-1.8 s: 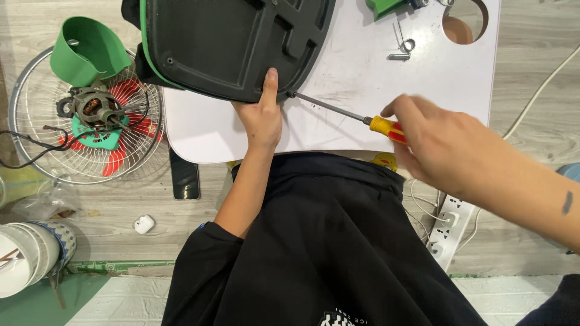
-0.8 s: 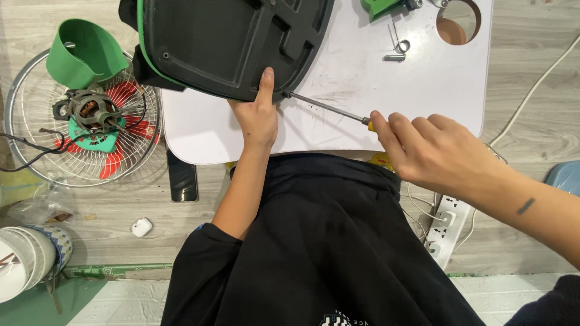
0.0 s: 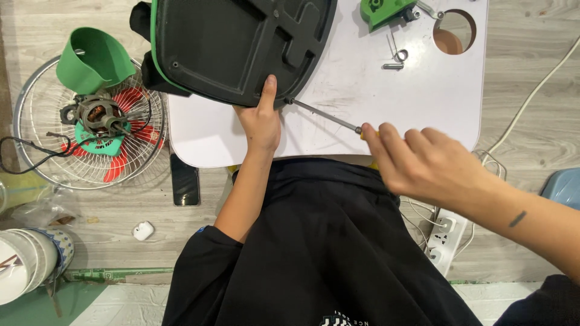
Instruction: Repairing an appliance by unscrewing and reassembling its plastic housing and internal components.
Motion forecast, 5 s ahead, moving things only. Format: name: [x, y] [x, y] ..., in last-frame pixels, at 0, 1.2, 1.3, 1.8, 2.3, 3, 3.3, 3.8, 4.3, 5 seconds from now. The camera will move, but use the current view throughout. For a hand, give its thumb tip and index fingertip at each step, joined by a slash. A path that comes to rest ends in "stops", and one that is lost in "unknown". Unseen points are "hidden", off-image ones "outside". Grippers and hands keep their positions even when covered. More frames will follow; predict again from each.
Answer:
right hand: [391, 133]/[370, 126] [404, 148]/[384, 121] [400, 132]/[374, 121] [375, 140]/[377, 141] [395, 133]/[373, 125] [408, 146]/[376, 124] [374, 151]/[371, 122] [404, 133]/[364, 126] [372, 145]/[362, 126] [409, 146]/[361, 122]

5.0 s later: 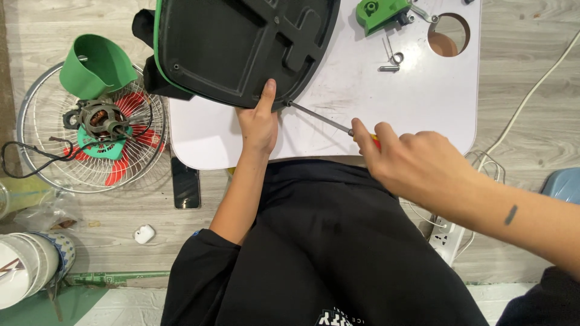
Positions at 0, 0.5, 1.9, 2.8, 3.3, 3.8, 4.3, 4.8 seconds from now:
black and green plastic fan base: [243, 47] [243, 47] [250, 35] [245, 16] outside outside stops
screwdriver with yellow and red handle: [352, 132] [347, 137] [390, 95] outside stops
black rubber foot with screw: [287, 103] [288, 104] [299, 100] [294, 100] [293, 87] [291, 73] [291, 73] [280, 68]
left hand: [272, 82]/[259, 64] [271, 84]/[250, 66] [281, 80]/[249, 58] [266, 88]/[240, 63] [254, 80]/[197, 47] outside outside outside
right hand: [404, 145]/[357, 122] [381, 152]/[352, 127] [396, 112]/[399, 92] [320, 84]/[323, 80] outside outside outside outside

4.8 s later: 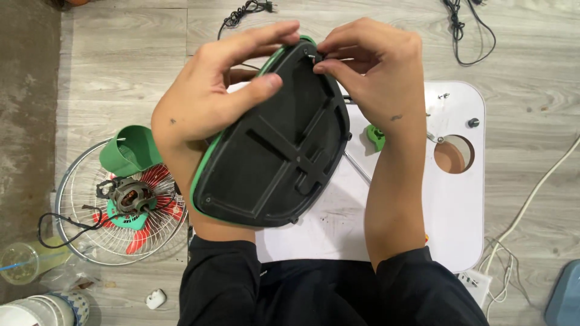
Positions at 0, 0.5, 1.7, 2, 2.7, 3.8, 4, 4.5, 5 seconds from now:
screwdriver with yellow and red handle: [361, 172] [361, 172] [361, 172] [361, 172] [361, 172] [361, 172] [361, 172] [361, 172] [405, 224]
black rubber foot with screw: [295, 220] [295, 217] [294, 217] [294, 217] [294, 216] [295, 217] [296, 217] [301, 221] [301, 232]
left hand: [277, 81]/[293, 25] [276, 76]/[299, 29] [276, 74]/[300, 27] [276, 75]/[299, 27] [275, 74]/[298, 26] [272, 76]/[299, 27] [274, 76]/[294, 29] [258, 158]/[250, 86] [236, 181]/[237, 129]
right hand: [313, 65]/[319, 50] [311, 56]/[313, 48] [317, 51]/[310, 51] [307, 48]/[311, 49] [306, 59]/[311, 43] [317, 56]/[323, 64] [328, 61]/[335, 66] [410, 183]/[409, 162] [406, 226]/[403, 209]

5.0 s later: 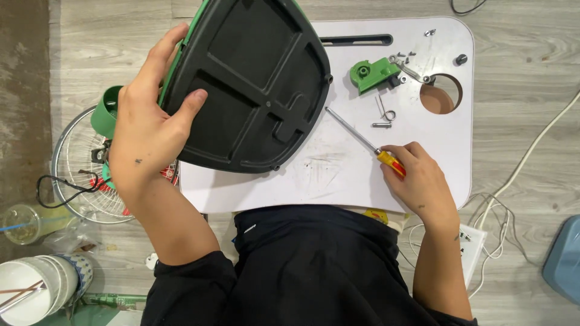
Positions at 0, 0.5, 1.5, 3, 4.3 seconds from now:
black and green plastic fan base: [246, 83] [230, 84] [249, 82] hidden [243, 112]
screwdriver with yellow and red handle: [377, 151] [399, 160] [384, 164] [381, 165] [303, 199]
black rubber foot with screw: [276, 168] [297, 144] hidden hidden hidden
black rubber foot with screw: hidden hidden [190, 110] hidden [263, 153]
left hand: [195, 95]/[185, 29] [183, 115]/[134, 83] [266, 146]/[222, 135] unknown
right hand: [385, 166]/[383, 150] [400, 163]/[403, 149] [388, 159]/[393, 146] [385, 157]/[390, 145] [342, 196]/[334, 185]

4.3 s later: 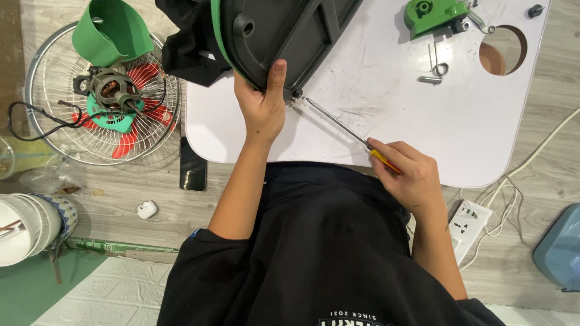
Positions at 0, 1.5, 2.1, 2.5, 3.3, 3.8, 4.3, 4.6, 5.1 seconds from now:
black and green plastic fan base: [279, 34] [277, 38] [277, 38] [274, 37] [274, 39] [278, 41] [278, 39] [276, 40] [271, 43]
screwdriver with yellow and red handle: [367, 145] [377, 138] [378, 140] [374, 146] [371, 150] [369, 150] [372, 145] [371, 145] [364, 148]
left hand: [279, 62]/[263, 41] [293, 75]/[287, 61] [293, 75]/[287, 59] [291, 75]/[285, 57] [292, 74]/[287, 59] [294, 72]/[293, 66] [293, 86]/[283, 71] [291, 105]/[305, 79] [287, 100]/[297, 90]
right hand: [374, 155]/[369, 142] [390, 155]/[397, 144] [393, 161]/[404, 146] [389, 165]/[403, 151] [383, 165]/[396, 158] [374, 175]/[394, 157] [387, 160]/[398, 150] [384, 161]/[392, 146] [377, 166]/[388, 153]

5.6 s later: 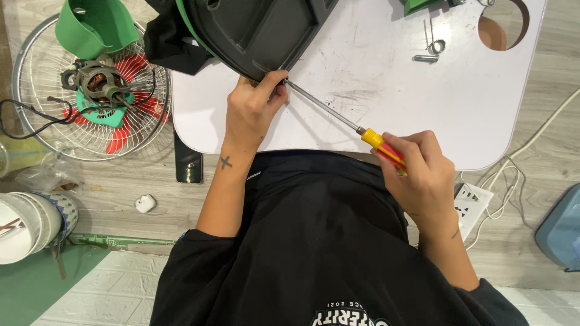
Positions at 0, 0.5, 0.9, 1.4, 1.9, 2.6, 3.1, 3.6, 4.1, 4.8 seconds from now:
right hand: [378, 149]/[385, 136] [377, 149]/[390, 138] [375, 149]/[390, 137] [373, 150]/[394, 133] [376, 144]/[385, 128] [378, 144]/[384, 130] [376, 148]/[386, 133] [378, 151]/[386, 137] [382, 153]/[370, 135] [383, 161]/[381, 135]

